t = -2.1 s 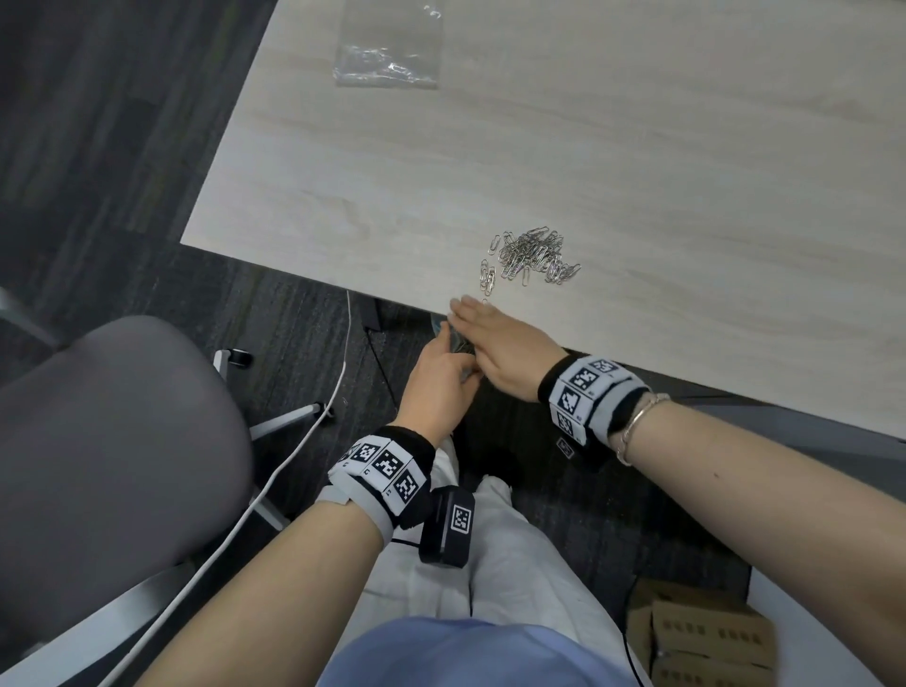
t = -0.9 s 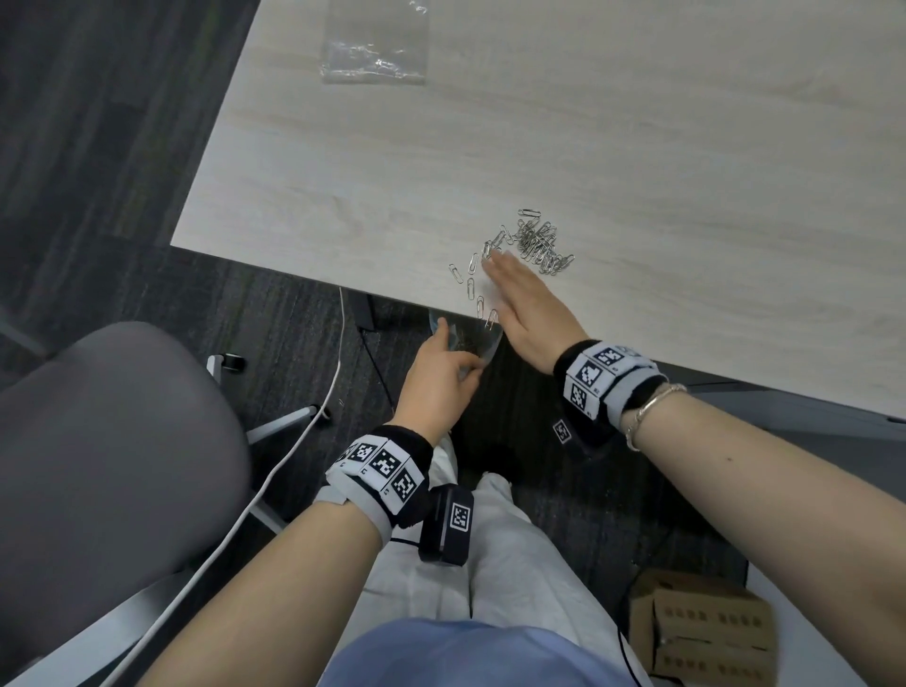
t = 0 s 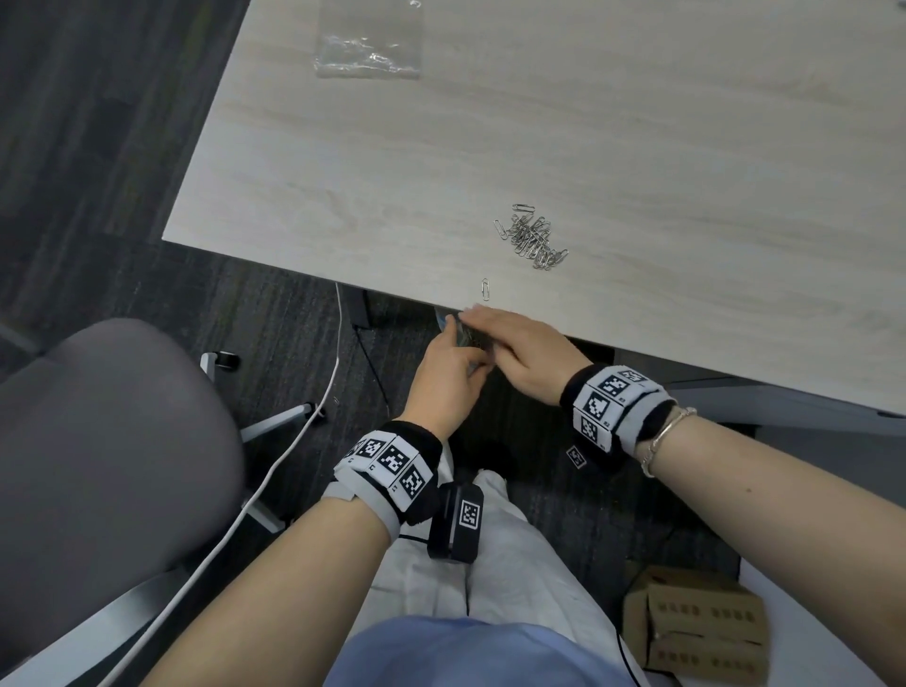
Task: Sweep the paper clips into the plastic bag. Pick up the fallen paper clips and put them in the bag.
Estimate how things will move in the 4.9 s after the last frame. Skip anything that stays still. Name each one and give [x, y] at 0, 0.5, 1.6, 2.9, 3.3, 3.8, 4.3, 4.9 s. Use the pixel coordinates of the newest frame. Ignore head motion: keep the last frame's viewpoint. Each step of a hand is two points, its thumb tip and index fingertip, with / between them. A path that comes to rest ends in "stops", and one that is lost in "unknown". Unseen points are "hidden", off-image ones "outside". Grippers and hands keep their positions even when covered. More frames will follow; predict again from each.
pile of metal paper clips: [531, 238] [518, 231] [498, 305] hidden hidden [588, 401] [633, 461] hidden
clear zip bag with blue seal: [460, 329] [481, 335] [488, 335] [458, 328] [515, 355] [584, 386] [619, 441] [603, 446]
left hand: [488, 367]/[492, 365] [489, 361]/[495, 355] [502, 366]/[506, 360] [484, 363]/[489, 361] [509, 380]/[517, 375] [552, 419]/[562, 415] [584, 451]/[595, 450] [584, 445]/[592, 445]
right hand: [500, 344]/[464, 310] [507, 232]/[518, 193] [512, 313]/[505, 273] [484, 343]/[458, 320] [558, 377]/[527, 352] [565, 425]/[560, 418] [606, 468]/[605, 464] [605, 465]/[602, 461]

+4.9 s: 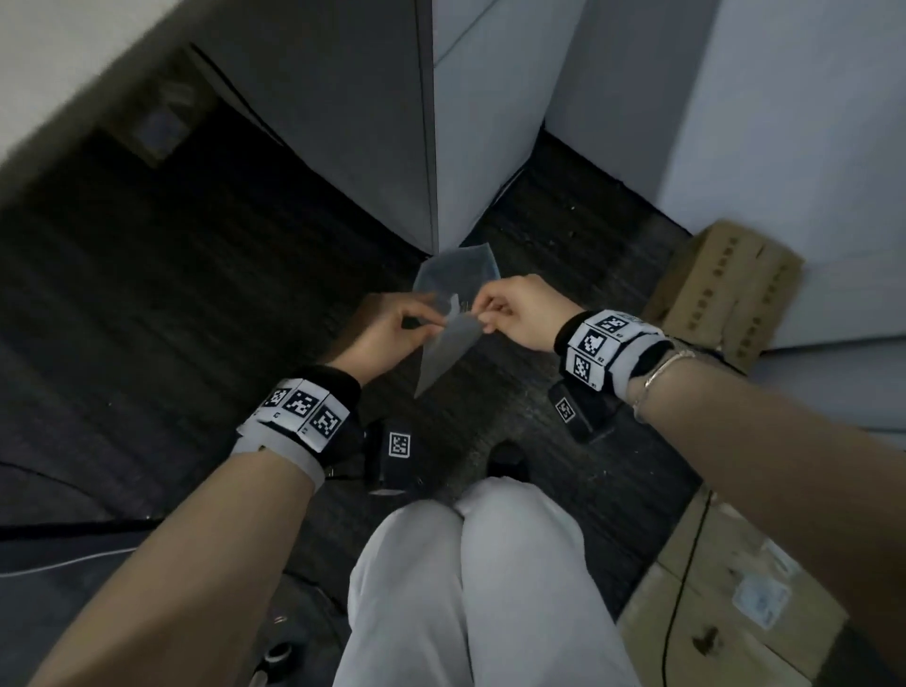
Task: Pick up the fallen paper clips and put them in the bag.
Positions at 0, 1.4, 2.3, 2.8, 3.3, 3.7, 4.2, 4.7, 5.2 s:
pile of metal paper clips: hidden hidden hidden [378, 385] [393, 373] [395, 373] hidden hidden hidden
clear zip bag with blue seal: [453, 305] [343, 364] [331, 375] [371, 375] [387, 366] [389, 366] [415, 350] [473, 317] [632, 194]
left hand: [438, 331]/[445, 319] [319, 401]/[310, 406] [350, 468]/[348, 469] [418, 481]/[427, 474] [413, 473]/[415, 474] [358, 384]/[357, 384] [413, 332]/[416, 326] [477, 306]/[484, 303] [648, 187]/[638, 191]
right hand: [480, 316]/[474, 317] [353, 368]/[357, 371] [345, 379]/[349, 384] [388, 376]/[389, 379] [404, 365]/[404, 371] [404, 366]/[407, 375] [425, 348]/[428, 358] [488, 312]/[493, 332] [664, 216]/[631, 211]

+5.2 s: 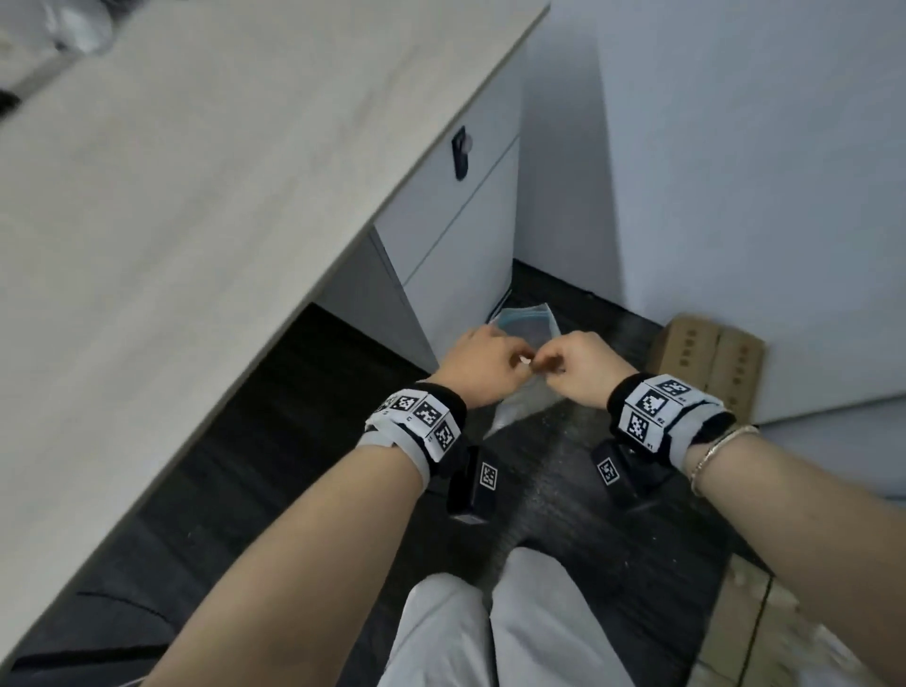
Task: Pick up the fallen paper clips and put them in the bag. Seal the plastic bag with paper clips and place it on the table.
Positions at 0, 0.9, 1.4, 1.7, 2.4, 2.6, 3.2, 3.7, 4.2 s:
clear zip bag with blue seal: [525, 361] outside outside outside outside outside outside outside outside
left hand: [529, 360]/[532, 356] outside outside outside outside outside outside outside outside
right hand: [548, 373]/[529, 370] outside outside outside outside outside outside outside outside

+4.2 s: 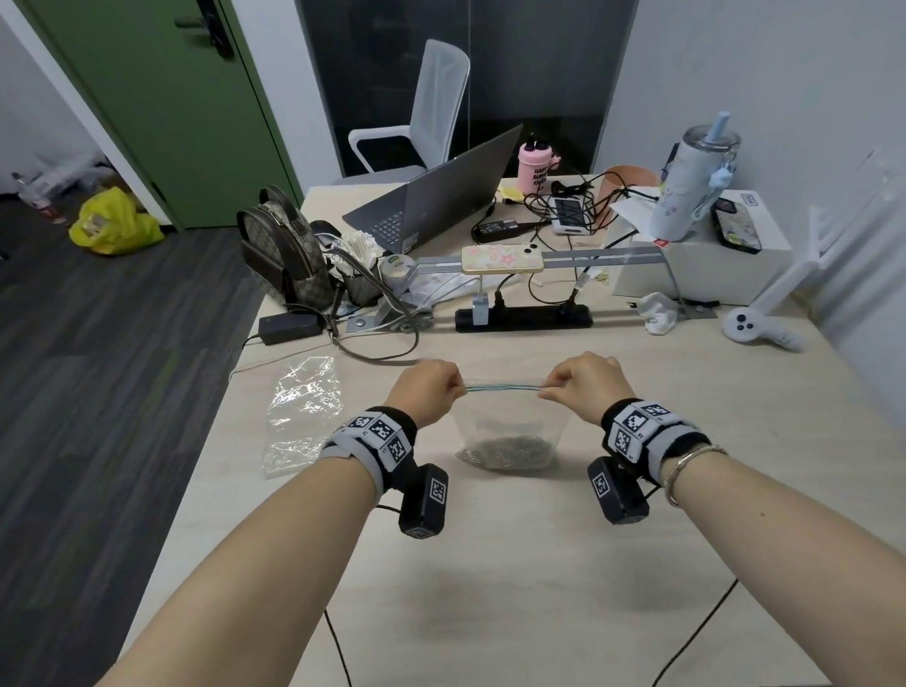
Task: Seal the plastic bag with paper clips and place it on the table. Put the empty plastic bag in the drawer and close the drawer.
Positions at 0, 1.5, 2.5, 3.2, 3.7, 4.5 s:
pile of metal paper clips: [510, 453] [523, 499] [511, 500] stops
clear zip bag with blue seal: [507, 428] [516, 456] [511, 446] stops
empty clear plastic bag: [304, 412] [304, 412] [304, 412] [346, 442] [351, 463] [424, 419]
left hand: [462, 386]/[457, 389] [461, 391]/[459, 389] [343, 456]/[327, 429] [352, 482]/[354, 473] [313, 473]/[292, 464] [374, 405]/[380, 386]
right hand: [537, 388]/[546, 392] [565, 393]/[565, 379] [464, 438]/[442, 432] [407, 454]/[390, 451] [394, 496]/[390, 492] [445, 423]/[455, 385]

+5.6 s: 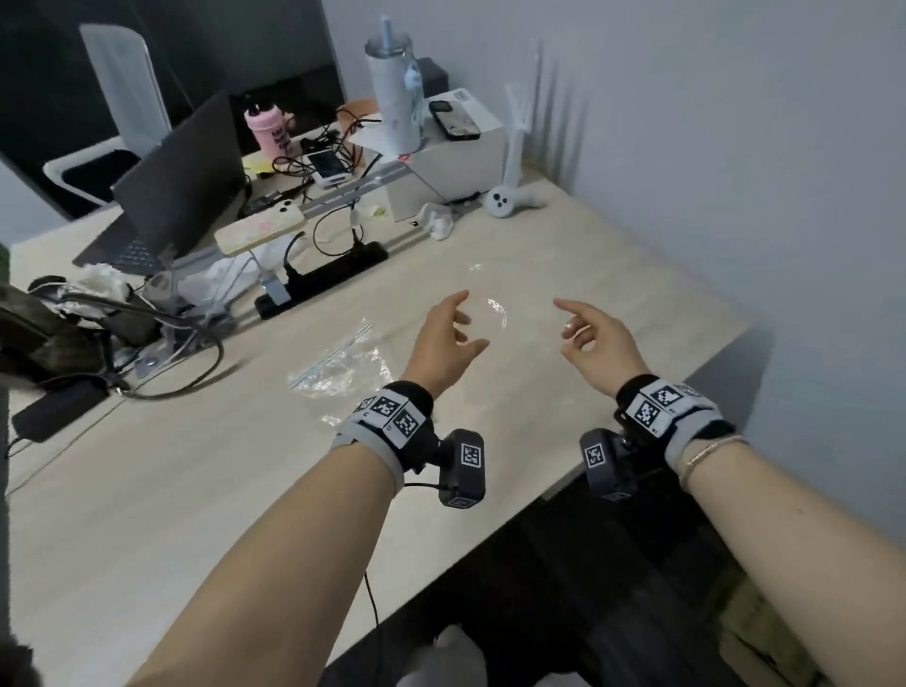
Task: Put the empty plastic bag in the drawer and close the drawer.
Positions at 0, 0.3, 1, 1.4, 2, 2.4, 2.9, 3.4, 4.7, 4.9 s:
empty clear plastic bag: [510, 312] [627, 346] [755, 456] [676, 450] [662, 445] [663, 451] [668, 459] [704, 488] [718, 450] [740, 450]
white desk drawer: hidden hidden [788, 405] [788, 405] [788, 405] [788, 405] [735, 397] [772, 397] [725, 443] [727, 445]
left hand: [488, 340]/[472, 292] [587, 357]/[585, 318] [729, 431]/[716, 428] [658, 431]/[650, 436] [635, 440]/[631, 440] [634, 442]/[635, 446] [632, 447]/[636, 452] [679, 466]/[673, 470] [684, 483]/[704, 477] [687, 463]/[710, 461]
right hand: [568, 344]/[556, 302] [667, 366]/[668, 329] [776, 426]/[772, 416] [714, 417]/[709, 420] [667, 391]/[670, 392] [663, 392]/[660, 395] [671, 394]/[672, 396] [729, 434]/[703, 392] [810, 512]/[799, 479] [784, 512]/[766, 483]

